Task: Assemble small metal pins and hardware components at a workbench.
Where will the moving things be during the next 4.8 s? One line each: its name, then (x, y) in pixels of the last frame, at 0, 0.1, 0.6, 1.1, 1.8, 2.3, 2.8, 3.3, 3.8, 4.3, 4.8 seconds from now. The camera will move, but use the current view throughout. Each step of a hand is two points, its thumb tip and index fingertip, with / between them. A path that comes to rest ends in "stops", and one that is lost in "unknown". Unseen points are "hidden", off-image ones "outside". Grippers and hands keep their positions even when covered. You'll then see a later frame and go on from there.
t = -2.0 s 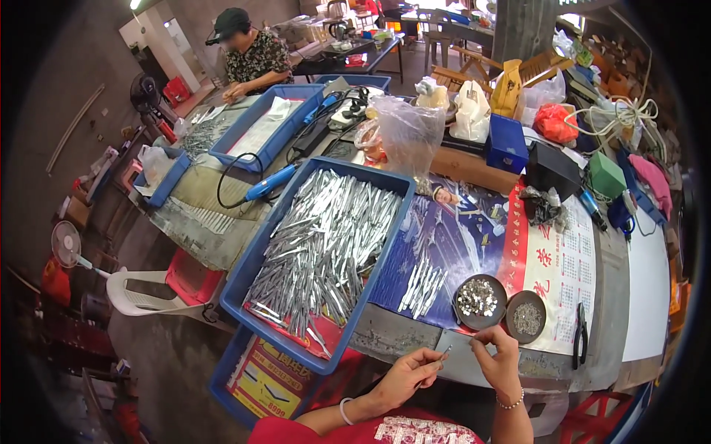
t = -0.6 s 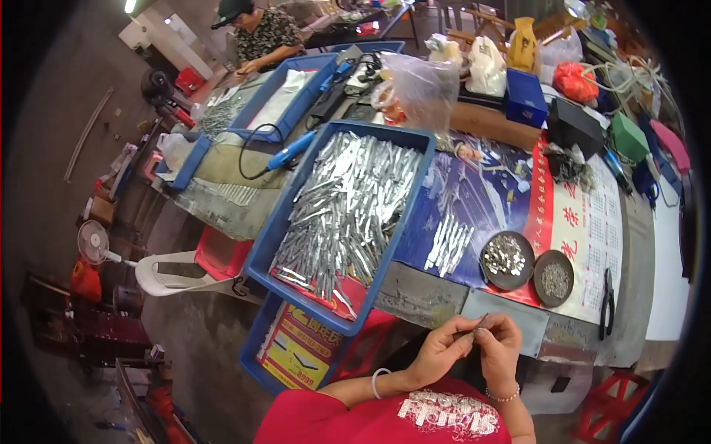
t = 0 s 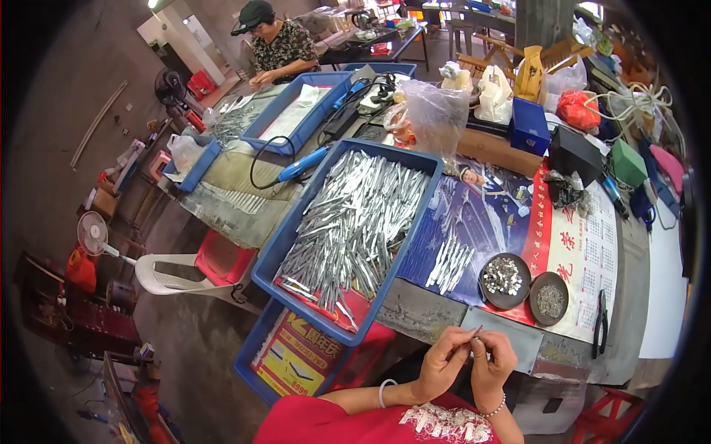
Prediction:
slim silver metal clip: (472, 336) (472, 335) (477, 343) (477, 342) (478, 354) stops
left hand: (467, 348)/(475, 332) (466, 347)/(474, 332) (471, 356)/(478, 348) (470, 358)/(478, 343) (472, 366)/(478, 350) (468, 361)/(473, 351) stops
right hand: (474, 341)/(481, 341) (474, 339)/(481, 340) (479, 338)/(484, 349) (471, 344)/(476, 351) (481, 350)/(510, 327) (485, 336)/(479, 348) (490, 340)/(510, 321) (475, 344)/(482, 339) (486, 344)/(474, 362) (483, 342)/(480, 360) (477, 345)/(512, 321)

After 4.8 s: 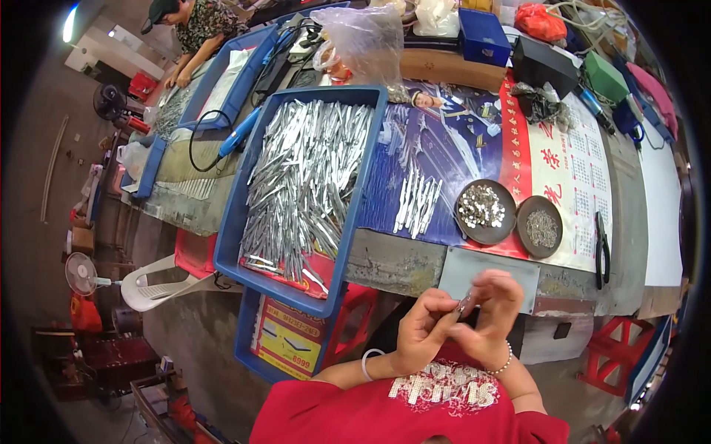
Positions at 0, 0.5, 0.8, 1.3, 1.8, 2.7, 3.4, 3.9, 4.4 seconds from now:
slim silver metal clip: (462, 305) (459, 300) (457, 298) (470, 308) (471, 317) hidden hidden hidden hidden
left hand: (453, 317)/(454, 306) (448, 316)/(449, 306) (449, 315)/(449, 306) (455, 316)/(462, 310) (461, 321)/(470, 323) (419, 200)/(414, 186) (305, 335)/(303, 325) (199, 413)/(235, 440) (167, 435)/outside
right hand: (463, 296)/(500, 264) (451, 300)/(458, 300) (449, 299)/(461, 304) (492, 280)/(475, 308) (483, 297)/(483, 316) (460, 308)/(461, 310) (408, 330)/(414, 326) (397, 349)/(400, 343) (375, 361)/(380, 351)

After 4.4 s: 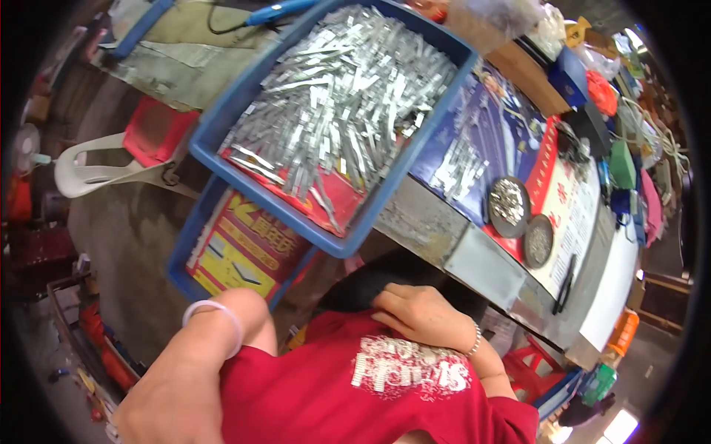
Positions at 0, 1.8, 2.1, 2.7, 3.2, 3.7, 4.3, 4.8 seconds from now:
slim silver metal clip: hidden hidden hidden hidden hidden (358, 142) (455, 254) (467, 264)
left hand: outside (321, 168)/(320, 154) (311, 164)/(311, 151) (364, 134)/(372, 132) (347, 153)/(357, 146) (354, 146)/(363, 135) (444, 266)/(453, 249) (453, 269)/(466, 261)

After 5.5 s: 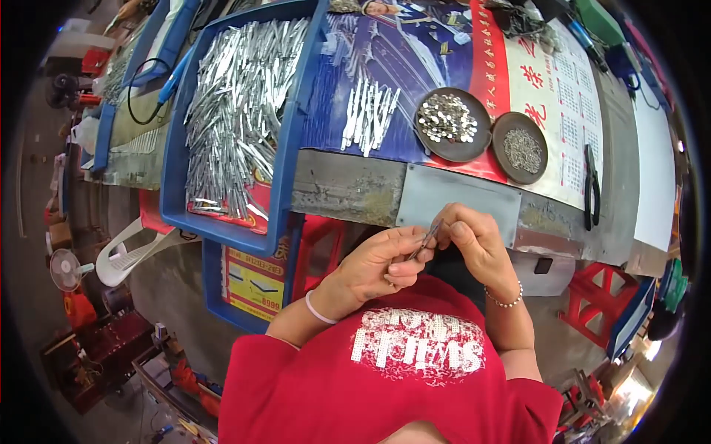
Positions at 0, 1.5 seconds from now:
slim silver metal clip: (424, 241) (435, 220)
left hand: (420, 236)/(431, 242) (429, 215)/(438, 224)
right hand: (455, 223)/(444, 240) (531, 168)/(536, 158)

